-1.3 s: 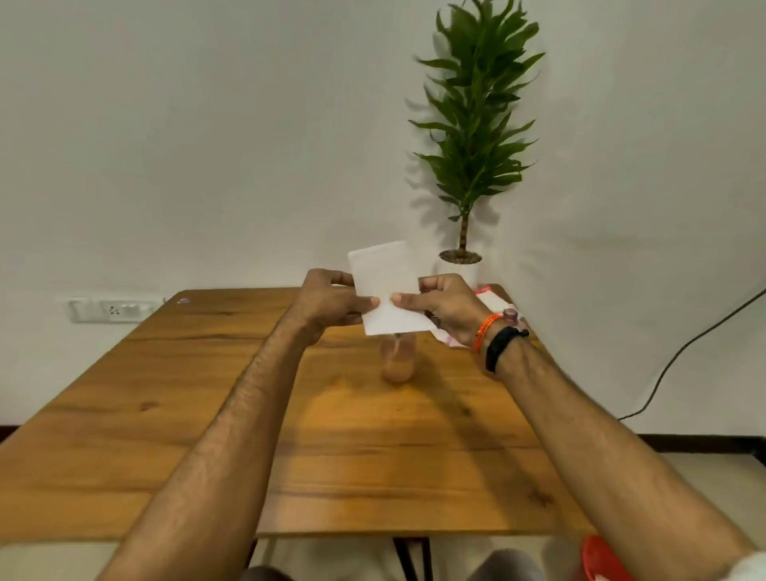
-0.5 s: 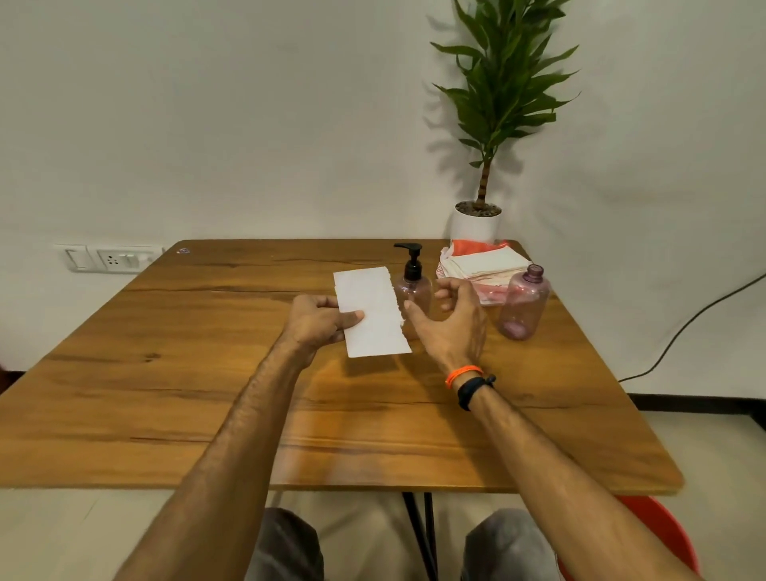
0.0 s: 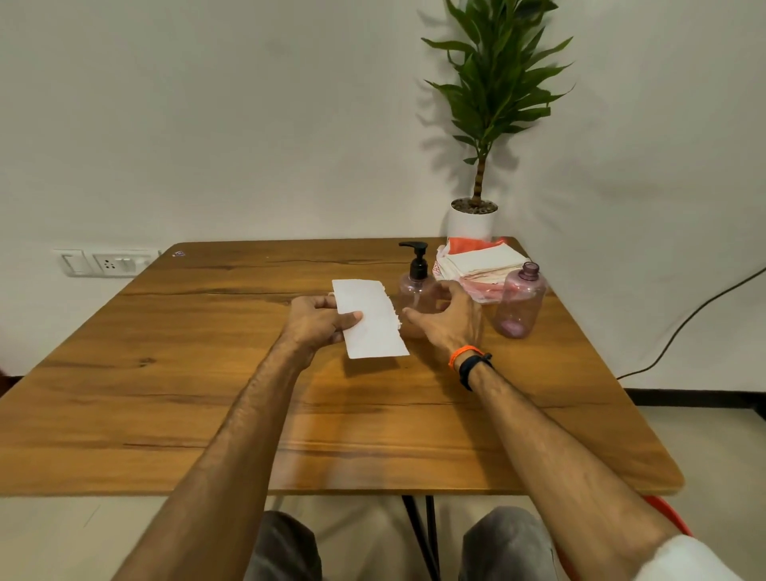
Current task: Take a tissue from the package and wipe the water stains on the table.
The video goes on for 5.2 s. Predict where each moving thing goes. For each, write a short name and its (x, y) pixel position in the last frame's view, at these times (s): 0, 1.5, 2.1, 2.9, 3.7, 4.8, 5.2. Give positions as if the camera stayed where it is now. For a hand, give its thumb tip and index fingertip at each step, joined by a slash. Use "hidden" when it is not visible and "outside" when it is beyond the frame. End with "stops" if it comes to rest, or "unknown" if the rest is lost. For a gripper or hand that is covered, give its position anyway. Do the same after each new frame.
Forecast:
white paper tissue: (370, 317) (345, 307) (361, 310) (346, 327) (344, 321) (344, 345) (355, 332)
pink bottle with black pump: (418, 292) (442, 291) stops
left hand: (361, 313)/(348, 305) (281, 357)/(276, 344) (280, 357)/(277, 346) (281, 357)/(277, 346) (300, 316)/(300, 319) (320, 333)/(306, 316) (271, 369)/(270, 353)
right hand: (402, 305)/(431, 286) (371, 308)/(362, 310) (373, 320)/(360, 311) (355, 328)/(343, 321) (347, 320)/(338, 305) (341, 339)/(342, 327) (371, 334)/(349, 319)

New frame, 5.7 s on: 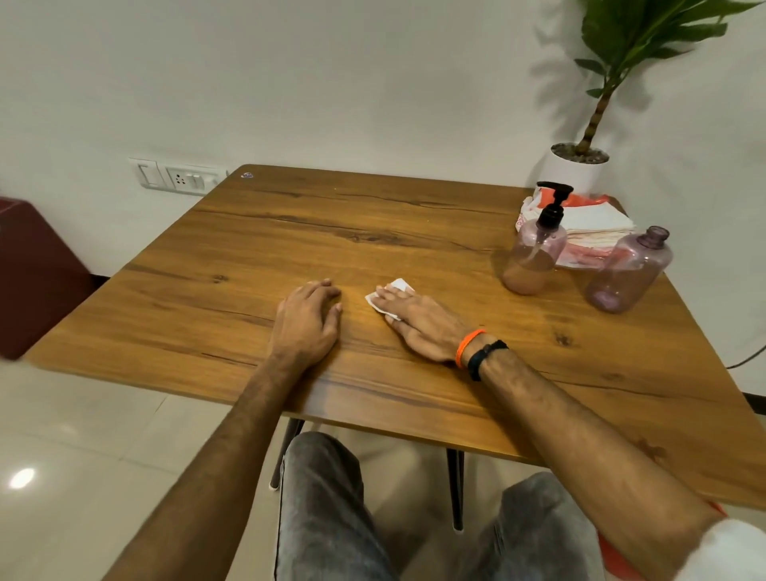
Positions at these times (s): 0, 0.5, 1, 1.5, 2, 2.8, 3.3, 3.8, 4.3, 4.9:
white paper tissue: (390, 297) (423, 309) (427, 323) (446, 285) (404, 352) (393, 340) (414, 314) (377, 379) (414, 329) (418, 322)
left hand: (338, 305)/(338, 290) (339, 305)/(338, 289) (339, 305)/(337, 289) (339, 307)/(337, 291) (339, 308)/(337, 292) (321, 321)/(320, 300) (321, 321)/(320, 301) (321, 320)/(319, 300) (346, 303)/(345, 293) (409, 311)/(391, 289)
right hand: (392, 314)/(373, 293) (412, 326)/(397, 298) (439, 306)/(419, 293) (445, 301)/(426, 280) (403, 375)/(372, 357) (399, 363)/(365, 350) (421, 301)/(400, 286) (382, 403)/(347, 398) (421, 314)/(409, 297) (432, 321)/(431, 304)

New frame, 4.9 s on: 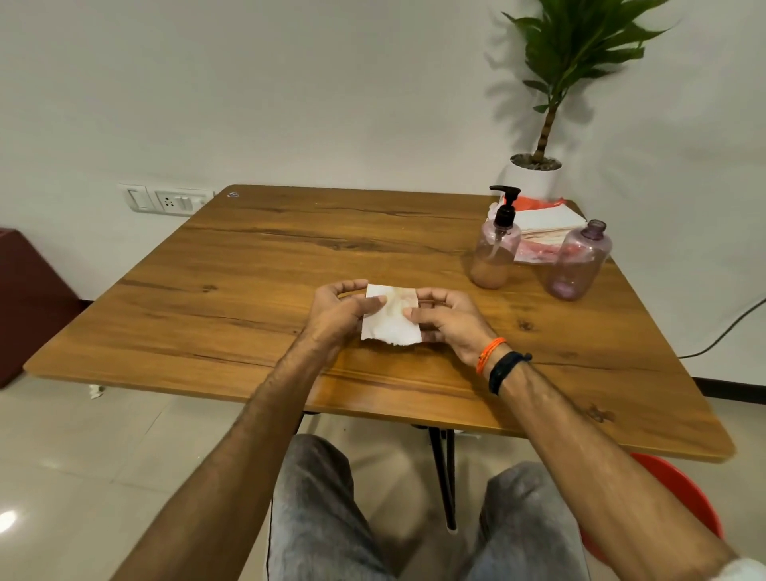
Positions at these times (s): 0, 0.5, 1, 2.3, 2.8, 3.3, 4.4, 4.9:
white paper tissue: (391, 315) (400, 326) (399, 293) (397, 305) (397, 327) (414, 293) (382, 371) (406, 317)
left hand: (383, 306)/(367, 288) (382, 308)/(378, 301) (403, 304)/(392, 280) (314, 311)/(305, 293) stops
right hand: (403, 313)/(402, 298) (408, 323)/(411, 313) (411, 280)/(404, 304) (412, 305)/(398, 296) (411, 327)/(394, 320) (438, 308)/(409, 292) (403, 373)/(376, 366) (419, 319)/(404, 310)

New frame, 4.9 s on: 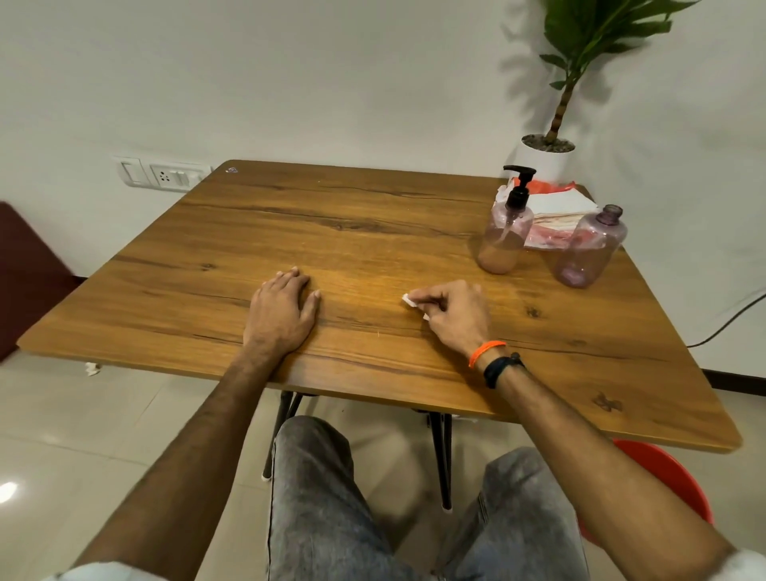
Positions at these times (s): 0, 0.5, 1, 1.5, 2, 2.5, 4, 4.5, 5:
white paper tissue: (412, 301) (365, 348) (346, 301) (341, 368) (383, 308) (394, 317) (364, 265) (368, 245) (345, 252)
right hand: (425, 302)/(410, 293) (386, 345)/(360, 337) (368, 324)/(329, 310) (384, 368)/(341, 378) (413, 310)/(379, 300) (416, 316)/(392, 306) (390, 287)/(348, 272) (393, 252)/(368, 238) (367, 274)/(330, 258)

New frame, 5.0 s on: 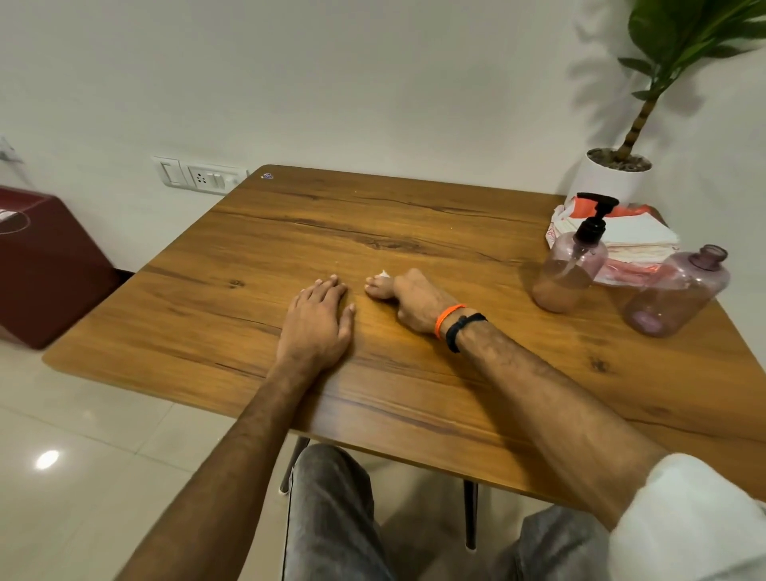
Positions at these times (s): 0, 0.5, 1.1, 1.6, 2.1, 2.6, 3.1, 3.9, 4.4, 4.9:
white paper tissue: (382, 277) (397, 298) (374, 315) (443, 260) (425, 308) (466, 263) (451, 329) (480, 308) (492, 267) hidden
right hand: (404, 302)/(365, 282) (421, 301)/(393, 287) (411, 334)/(366, 326) (466, 268)/(443, 252) (455, 336)/(413, 316) (494, 277)/(464, 258) (481, 359)/(438, 340) (503, 338)/(464, 317) (515, 282)/(491, 264) (416, 274)/(449, 250)

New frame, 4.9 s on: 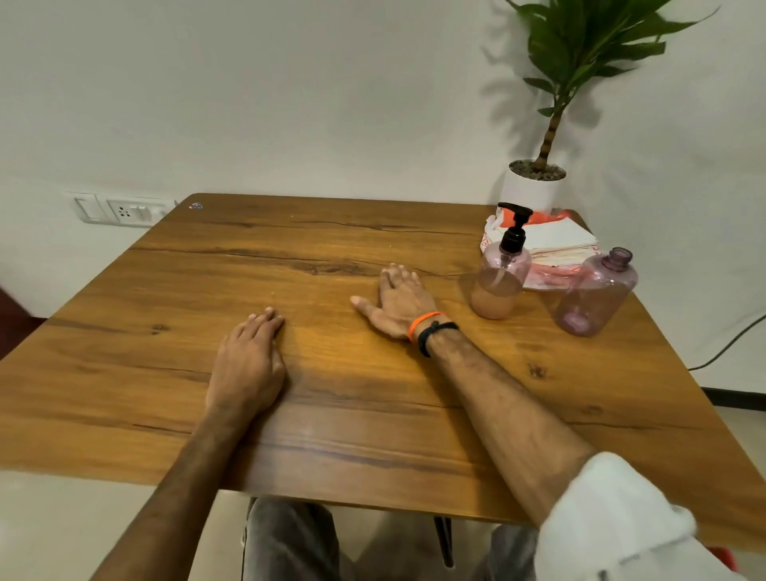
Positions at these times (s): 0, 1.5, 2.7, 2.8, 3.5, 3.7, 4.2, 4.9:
white paper tissue: hidden hidden (380, 297) (375, 301) (357, 317) (369, 286) (331, 305) (324, 295)
right hand: (354, 298)/(388, 269) (386, 269)/(418, 258) (388, 299)/(377, 290) (383, 306)/(372, 298) (372, 320)/(357, 319) (382, 290)/(370, 284) (344, 309)/(332, 304) (334, 295)/(323, 291)

